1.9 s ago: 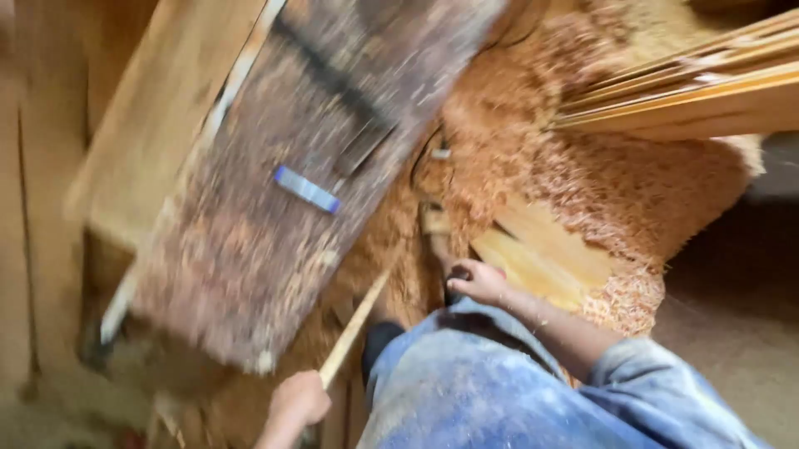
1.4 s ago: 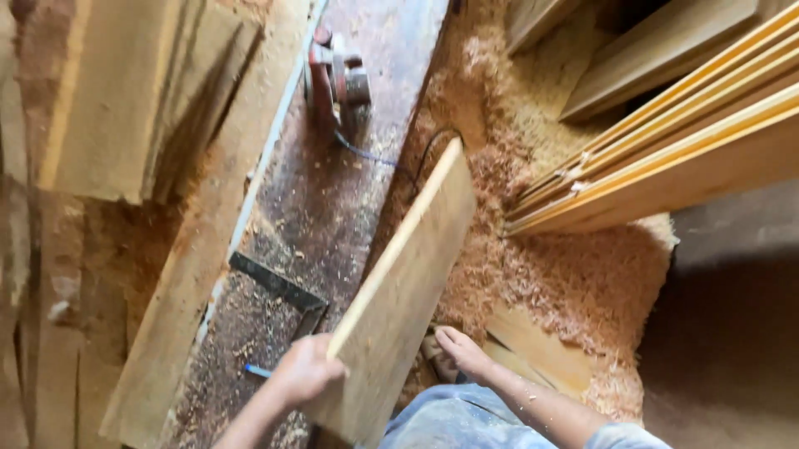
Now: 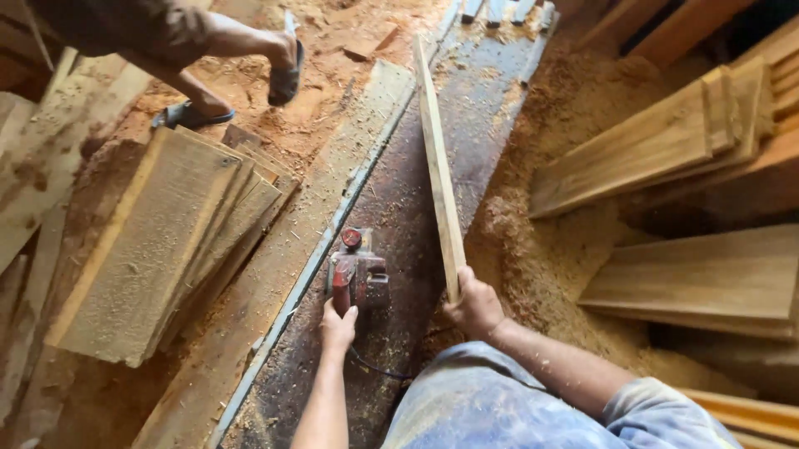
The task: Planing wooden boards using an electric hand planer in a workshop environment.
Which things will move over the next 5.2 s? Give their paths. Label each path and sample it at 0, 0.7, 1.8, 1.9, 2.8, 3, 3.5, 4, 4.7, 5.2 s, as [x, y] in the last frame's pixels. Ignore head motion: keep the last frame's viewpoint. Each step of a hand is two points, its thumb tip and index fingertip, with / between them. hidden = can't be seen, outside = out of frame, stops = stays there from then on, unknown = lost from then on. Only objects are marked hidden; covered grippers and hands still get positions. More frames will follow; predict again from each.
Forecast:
light wooden board: [437, 168] [483, 166] [516, 131] [517, 131] [459, 176] [455, 190] [461, 172] stops
red electric hand planer: [356, 274] [353, 275] [338, 322] stops
black metal try square: outside outside outside outside [291, 318] [352, 297] [444, 285] [448, 182] [468, 133] [471, 168]
left hand: [354, 304]/[335, 296] [350, 308]/[333, 307] outside outside [293, 315]/[285, 310] [416, 282]/[424, 277] [462, 285]/[464, 283] [473, 173]/[475, 171] [486, 108]/[481, 116] [481, 139]/[482, 142]
right hand: [443, 297]/[455, 278] [519, 267]/[525, 262] [594, 173]/[568, 160] [591, 171]/[565, 156] [491, 267]/[475, 281] [508, 270]/[504, 283] [575, 355]/[584, 367] [584, 298]/[590, 311] [599, 305]/[602, 316] [599, 299]/[602, 311]

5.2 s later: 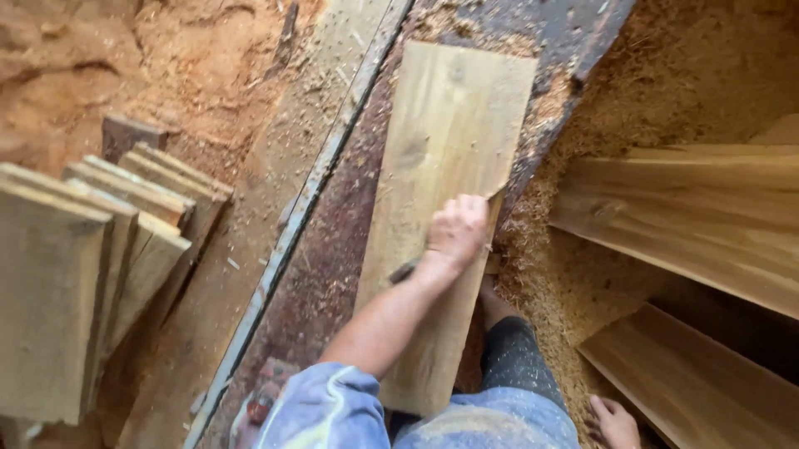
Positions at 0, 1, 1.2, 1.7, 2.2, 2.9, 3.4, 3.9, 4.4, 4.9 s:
light wooden board: [439, 200] [439, 200] [439, 200] [439, 200] [439, 200] [425, 225] [369, 288] [395, 285] [449, 257] [431, 212]
red electric hand planer: [260, 405] [260, 405] [260, 405] [260, 405] [260, 405] [260, 405] [260, 405] [260, 405] [272, 415] [265, 424]
black metal try square: [443, 239] [415, 379] [319, 325] outside outside outside outside stops
left hand: [464, 199]/[467, 196] [413, 361]/[421, 360] [341, 305]/[341, 304] outside outside unknown
right hand: [592, 393]/[593, 398] [570, 401]/[573, 400] [548, 398]/[556, 393] outside/[411, 425] outside [419, 388]/[436, 377] outside outside [477, 369]/[472, 377] [434, 341]/[427, 350]

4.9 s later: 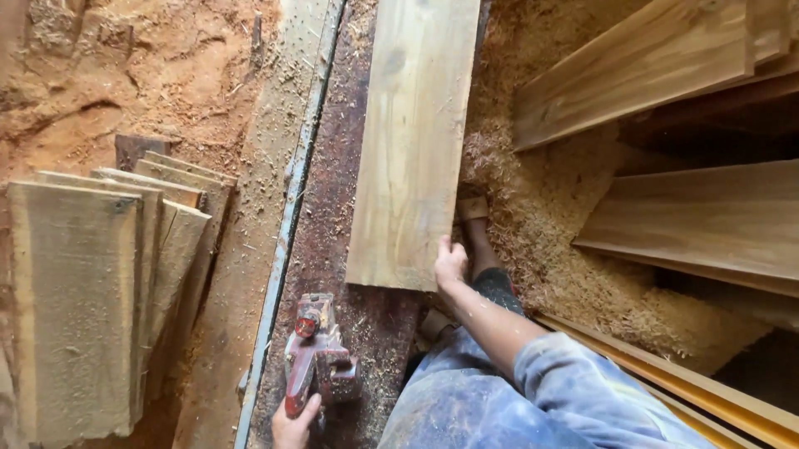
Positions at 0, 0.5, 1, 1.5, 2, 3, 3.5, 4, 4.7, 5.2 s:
red electric hand planer: [317, 355] [410, 296] [440, 211] [470, 35] [443, 239] [468, 46] [425, 182] [411, 202] [428, 14] [410, 270]
left hand: [318, 396]/[306, 390] [410, 347]/[397, 326] [442, 258]/[430, 247] [474, 59]/[467, 52] [445, 288]/[436, 273] [474, 74]/[465, 69] [410, 204]/[420, 226] [396, 229]/[406, 252] outside/[425, 30] [393, 305]/[406, 322]
right hand: [448, 238]/[445, 254] [528, 278]/[535, 284] [558, 307]/[563, 313] [580, 278]/[584, 284] [564, 285]/[568, 291] [573, 279]/[578, 287] [571, 271]/[578, 278] [556, 266]/[564, 270] [580, 259]/[584, 264] [557, 276]/[565, 281]

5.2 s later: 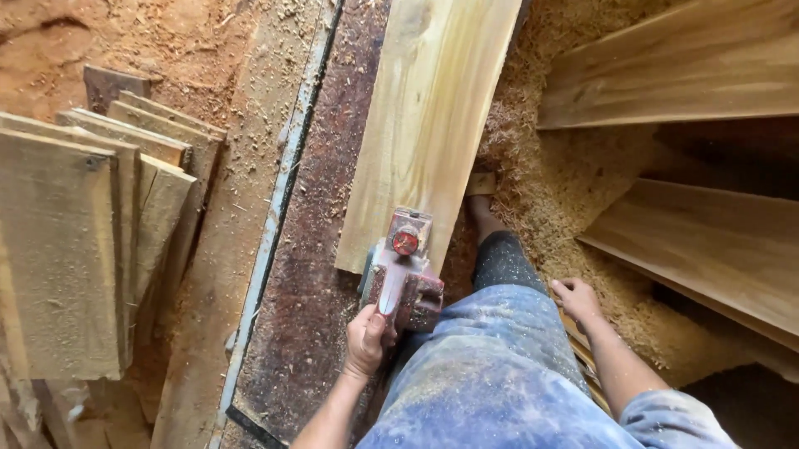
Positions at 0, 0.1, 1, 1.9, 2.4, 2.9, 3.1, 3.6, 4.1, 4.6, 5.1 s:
light wooden board: [431, 115] [431, 115] [431, 115] [431, 115] [431, 115] [431, 115] [431, 115] [431, 115] [431, 115] [431, 115] [422, 143]
red electric hand planer: [402, 274] [402, 270] outside [425, 220] [491, 15] [470, 142] [437, 262] [464, 177] outside [325, 235] [299, 328]
left hand: [381, 307]/[392, 321] [381, 302]/[392, 314] outside [402, 248]/[406, 265] [472, 2]/[478, 49] [440, 158]/[443, 185] [413, 291]/[417, 310] [436, 191]/[438, 217] outside [275, 246]/[314, 270] [275, 352]/[301, 345]
right hand: [552, 280]/[559, 283] [551, 278]/[557, 282] [585, 271]/[586, 275] [556, 287]/[563, 289] [565, 273]/[567, 277] [564, 291]/[567, 295] [551, 291]/[556, 296] [559, 292]/[563, 295] [576, 269]/[575, 275] [490, 244]/[489, 243] [422, 281]/[439, 266]

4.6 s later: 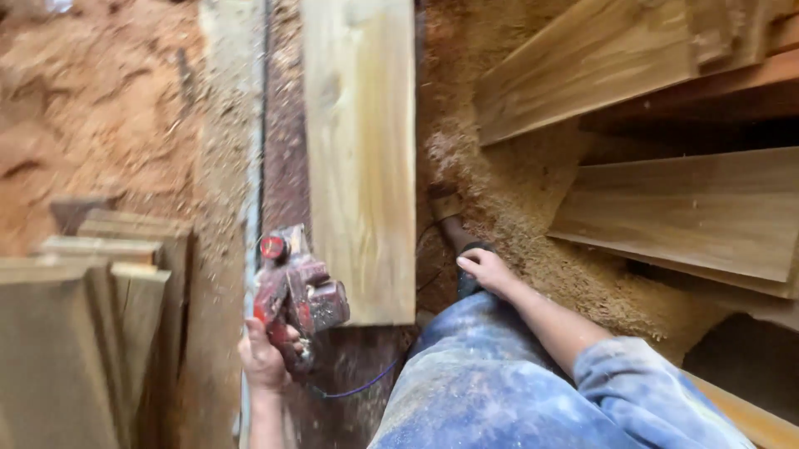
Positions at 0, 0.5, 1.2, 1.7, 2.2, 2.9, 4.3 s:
light wooden board: [362, 143] [367, 177] [356, 197] [421, 168] [380, 164] [362, 158] [362, 158]
red electric hand planer: [297, 293] [298, 390] [302, 385] [303, 386] [300, 384] [399, 315] [404, 87]
left hand: [251, 315]/[295, 328] [279, 421]/[304, 407] [283, 411]/[305, 396] [293, 419]/[300, 401] [311, 408]/[304, 399] [407, 363]/[397, 348] [409, 119]/[403, 105]
right hand: [461, 260]/[461, 259] [400, 312]/[414, 294] [389, 342]/[411, 308] [478, 248]/[484, 256] [417, 246]/[427, 260] [398, 295]/[391, 263] [530, 264]/[540, 259]

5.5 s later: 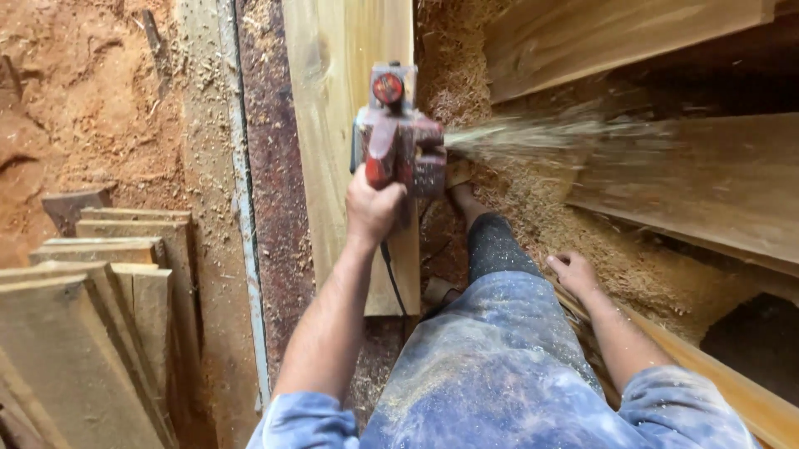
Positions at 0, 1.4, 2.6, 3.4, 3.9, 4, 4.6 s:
light wooden board: [350, 125] [366, 145] [385, 138] [383, 134] [387, 149] stops
red electric hand planer: [397, 143] [297, 407] hidden [298, 414] [299, 414] [307, 404] [387, 282]
left hand: [404, 186]/[389, 178] [319, 426]/[310, 415] [337, 205]/[327, 212] [273, 431]/[264, 428] [319, 434]/[308, 430] [330, 433]/[318, 429] [393, 330]/[383, 319]
right hand: [545, 257]/[554, 258] [393, 284]/[413, 274] [450, 165]/[466, 153] [428, 209]/[438, 227] [479, 270]/[490, 270] [501, 287]/[513, 283] [546, 278]/[553, 277]

